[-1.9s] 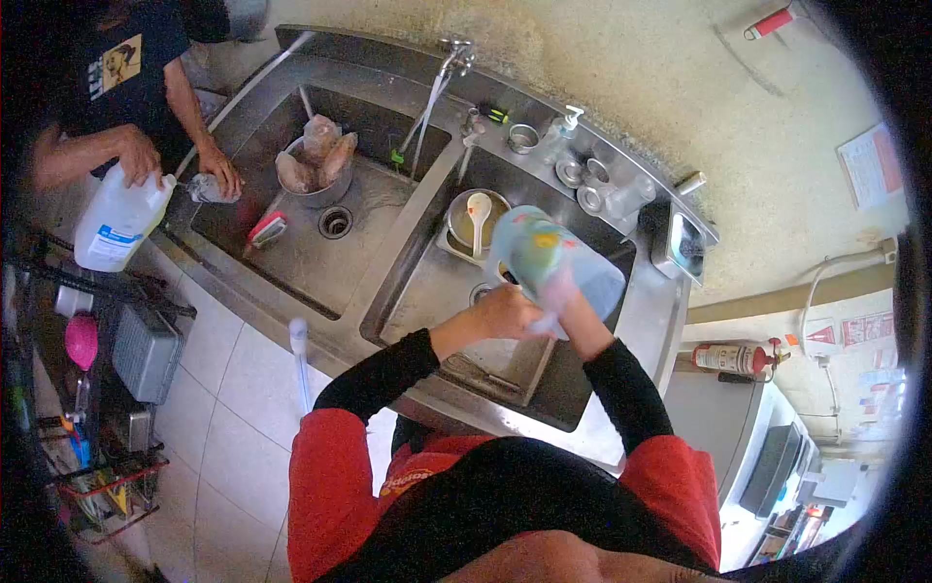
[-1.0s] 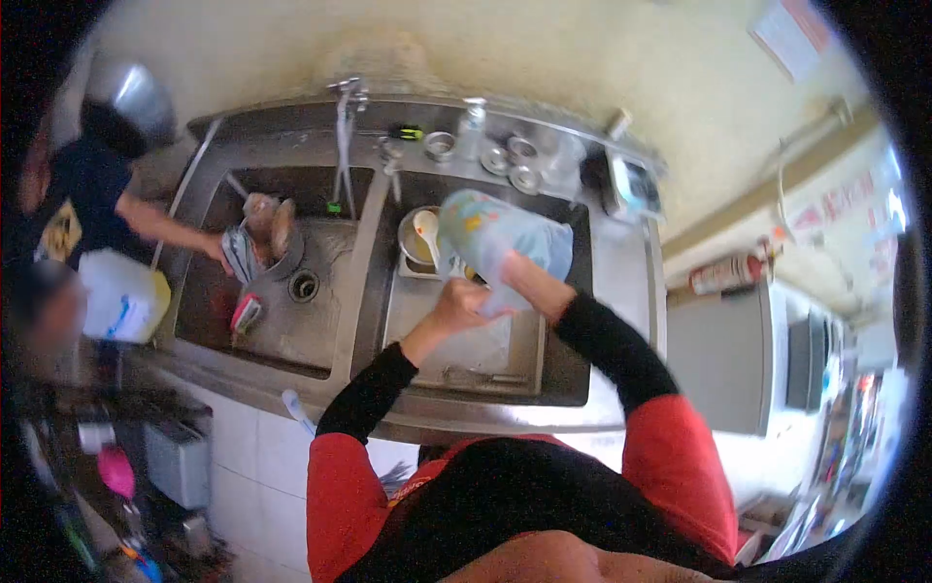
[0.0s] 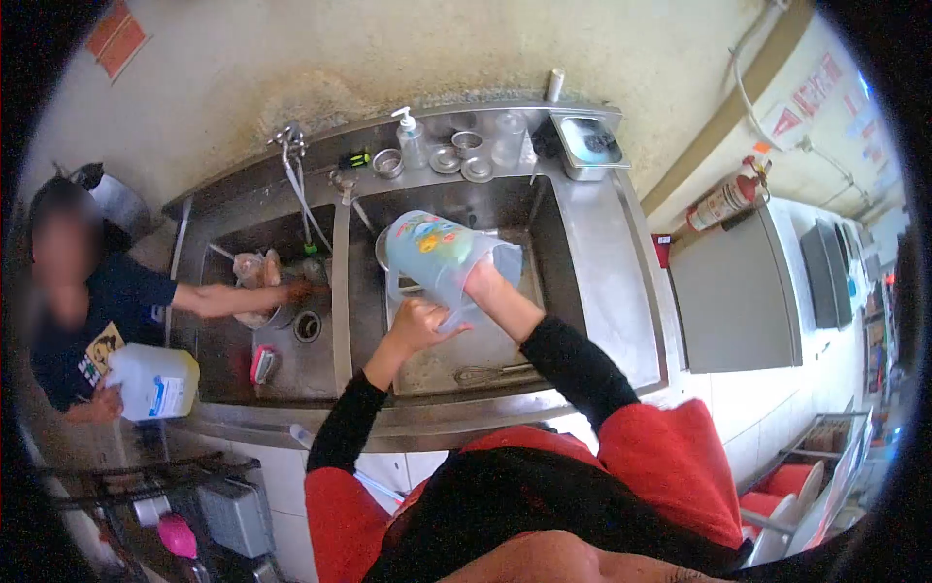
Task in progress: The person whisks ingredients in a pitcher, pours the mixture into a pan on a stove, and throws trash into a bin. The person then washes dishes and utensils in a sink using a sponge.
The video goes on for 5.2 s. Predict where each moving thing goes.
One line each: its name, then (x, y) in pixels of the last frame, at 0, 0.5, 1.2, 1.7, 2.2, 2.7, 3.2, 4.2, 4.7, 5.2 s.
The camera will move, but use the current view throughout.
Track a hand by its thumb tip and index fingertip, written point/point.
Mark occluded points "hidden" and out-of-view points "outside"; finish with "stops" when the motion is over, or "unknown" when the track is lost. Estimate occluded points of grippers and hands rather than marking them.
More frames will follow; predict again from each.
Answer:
translucent blue plastic pitcher: (449, 262) (432, 270) (423, 306) (403, 322) stops
green and yellow sponge: (453, 258) (455, 261) (492, 322) (511, 369) (503, 276) (495, 280) (515, 267) (500, 266) (474, 309) (464, 276)
metal wire whisk: (492, 375) (492, 375) (492, 375) (492, 375) (481, 322) (483, 332) (486, 322) (477, 304) (473, 304) (464, 320)
left hand: (471, 326)/(450, 316) (453, 316)/(431, 309) (420, 322)/(411, 331) (393, 341)/(382, 333) (477, 317)/(486, 322) (475, 338)/(483, 342) (478, 339)/(472, 324) (474, 331)/(465, 311) (468, 334)/(459, 336) (452, 327)/(468, 333)
right hand: (451, 226)/(423, 228) (457, 250)/(440, 250) (484, 329)/(483, 321) (504, 367)/(503, 365) (489, 286)/(493, 273) (494, 298)/(488, 286) (511, 269)/(507, 262) (503, 275)/(504, 267) (492, 301)/(485, 293) (475, 288)/(471, 279)

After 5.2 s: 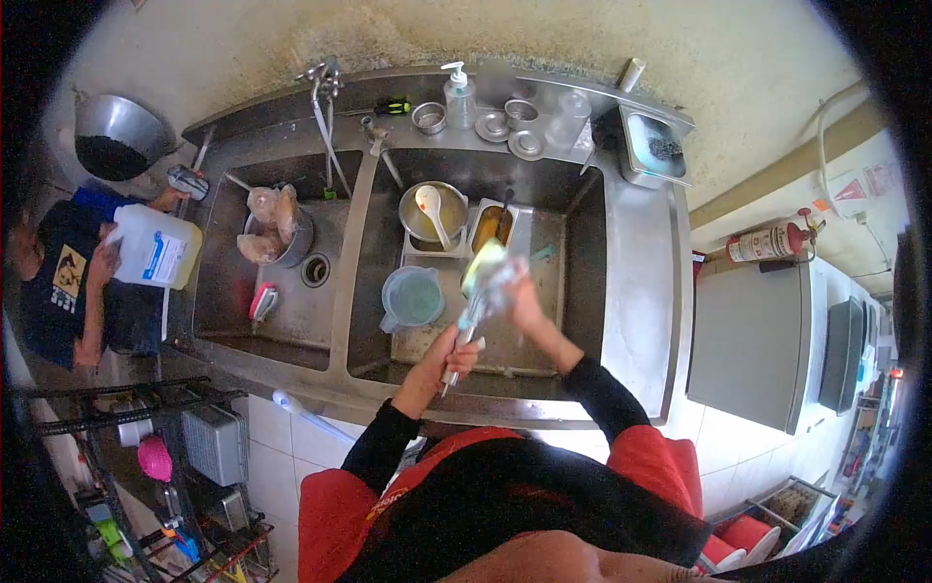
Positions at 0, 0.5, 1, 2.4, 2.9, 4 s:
green and yellow sponge: (488, 265) (490, 248) (473, 284) (444, 240) (418, 235) (462, 246)
metal wire whisk: (478, 309) (482, 293) (432, 271) (408, 308) hidden (406, 300)
white plastic serving spoon: (431, 207) (431, 207) (431, 207) (433, 208) (389, 194) hidden
left hand: (463, 319)/(479, 329) (467, 333)/(471, 333) (434, 298)/(437, 303) (396, 321)/(393, 324) (403, 248)/(403, 242) (339, 235)/(339, 234)
right hand: (497, 281)/(495, 271) (503, 247)/(489, 242) (472, 297)/(471, 286) (439, 231)/(449, 231) (406, 217)/(401, 221) (461, 224)/(451, 228)

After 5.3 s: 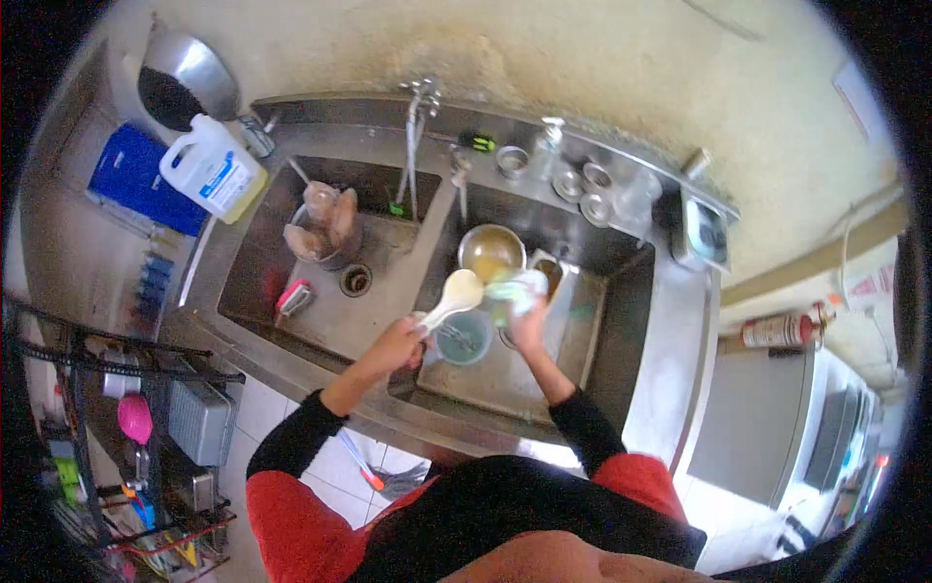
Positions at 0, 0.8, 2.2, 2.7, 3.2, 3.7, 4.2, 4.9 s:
green and yellow sponge: (514, 293) (534, 345) (519, 330) (533, 311) (532, 265) (526, 285) (508, 251) (522, 301)
white plastic serving spoon: (456, 297) (532, 336) (499, 346) (474, 349) (455, 322) hidden hidden hidden
round steel bowl: (492, 255) (492, 255) (492, 255) (492, 255) (492, 255) (492, 255) (401, 223) (408, 249)
left hand: (422, 327)/(427, 327) (507, 378)/(506, 370) (474, 385)/(465, 378) (463, 385)/(451, 390) (461, 333)/(448, 324) (483, 298)/(467, 293) (372, 238)/(366, 229) (389, 250)/(379, 247)
right hand: (512, 306)/(514, 292) (551, 343)/(548, 325) (523, 326)/(518, 323) (529, 299)/(533, 301) (529, 257)/(535, 251) (525, 268)/(531, 262) (491, 240)/(491, 236) (514, 279)/(510, 281)

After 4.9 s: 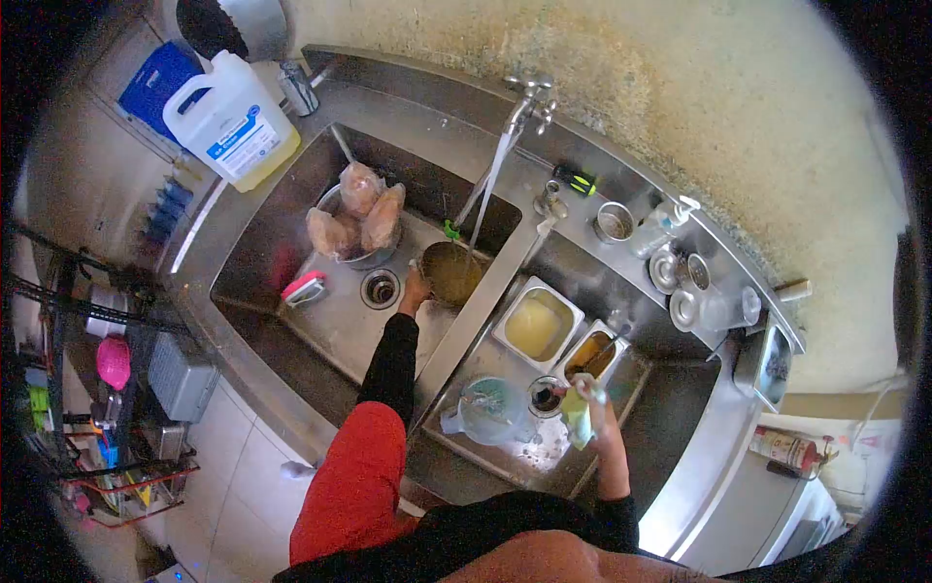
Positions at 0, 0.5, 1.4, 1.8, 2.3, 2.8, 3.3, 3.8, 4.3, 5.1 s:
green and yellow sponge: (580, 412) (572, 411) (562, 411) (561, 403) (556, 443) (587, 424) (599, 437) (605, 434) (627, 423) (597, 428)
round steel bowl: (450, 273) (458, 265) (440, 279) (440, 295) (410, 292) (577, 430) (608, 460) (638, 428) (633, 438) (625, 433)
left hand: (429, 272)/(418, 264) (411, 278)/(420, 282) (415, 272)/(411, 270) (431, 266)/(429, 266) (415, 270)/(416, 267) (592, 412)/(610, 392) (602, 438)/(610, 424) (627, 425)/(621, 414) (633, 421)/(635, 408) (621, 422)/(626, 408)
right hand: (580, 385)/(573, 381) (577, 386)/(570, 383) (567, 386)/(561, 384) (574, 388)/(566, 379) (571, 427)/(557, 422) (579, 442)/(579, 426) (599, 450)/(603, 441) (598, 451)/(609, 430) (616, 446)/(614, 433) (598, 444)/(599, 430)

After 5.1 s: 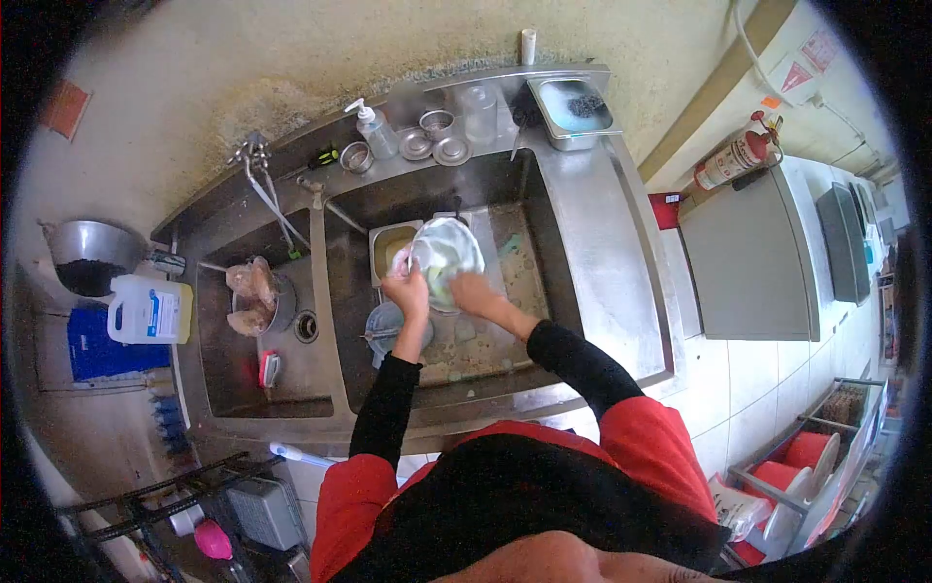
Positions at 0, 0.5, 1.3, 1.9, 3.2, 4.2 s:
green and yellow sponge: (444, 278) (436, 271) (431, 285) (464, 263) (475, 279) (476, 338)
round steel bowl: (444, 262) (446, 263) (444, 250) (422, 278) (435, 281) (461, 316)
left hand: (417, 258)/(411, 247) (417, 260)/(413, 248) (425, 231)/(428, 217) (394, 268)/(397, 248) (400, 300)/(402, 300) (443, 312)/(440, 289)
right hand: (456, 288)/(451, 278) (448, 293)/(443, 281) (443, 287)/(431, 263) (475, 278)/(463, 260) (471, 293)/(470, 284) (486, 334)/(482, 321)

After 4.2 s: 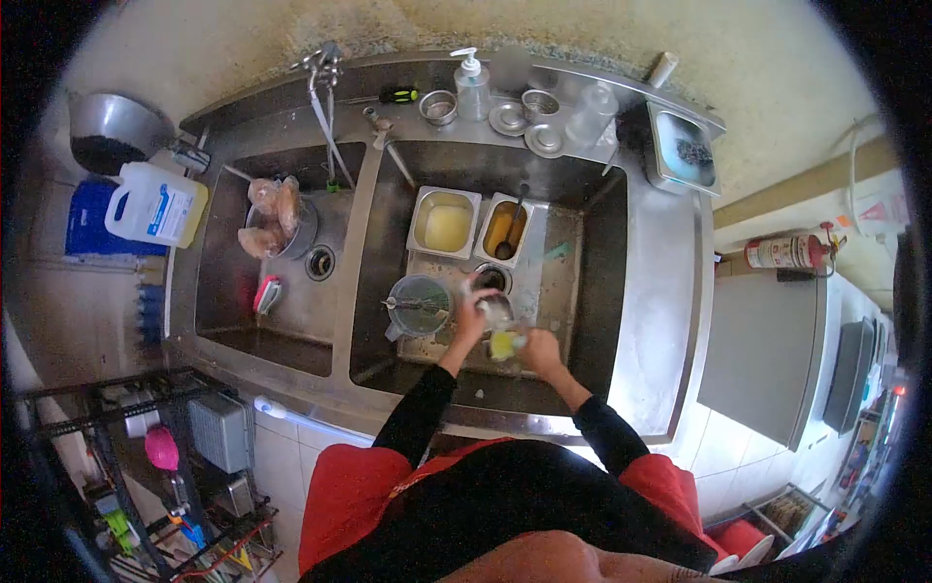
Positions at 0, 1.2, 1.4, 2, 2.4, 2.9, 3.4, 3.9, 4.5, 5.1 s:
green and yellow sponge: (505, 344) (566, 312) (550, 317) (497, 248) (462, 286) (500, 253) (482, 301) (485, 286) (485, 325) (568, 316)
round steel bowl: (492, 310) (513, 341) stops
square steel food pan: (444, 223) (439, 201) (444, 200) (516, 276) (499, 279) (510, 285) (512, 272) (522, 256) (508, 307) (523, 332)
left hand: (481, 305)/(487, 282) (435, 226)/(437, 217) (434, 235)/(439, 224) (455, 277)/(447, 256) (445, 283)/(441, 270) (463, 293)/(456, 286) (464, 250)/(461, 243) (475, 245)/(475, 205) (487, 270)/(479, 265) (502, 288)/(487, 289)
right hand: (517, 343)/(517, 328) (562, 307)/(563, 291) (556, 321)/(557, 308) (499, 274)/(493, 257) (477, 294)/(473, 285) (487, 281)/(493, 263) (495, 330)/(492, 304) (478, 312)/(483, 285) (501, 339)/(504, 332) (575, 305)/(570, 303)

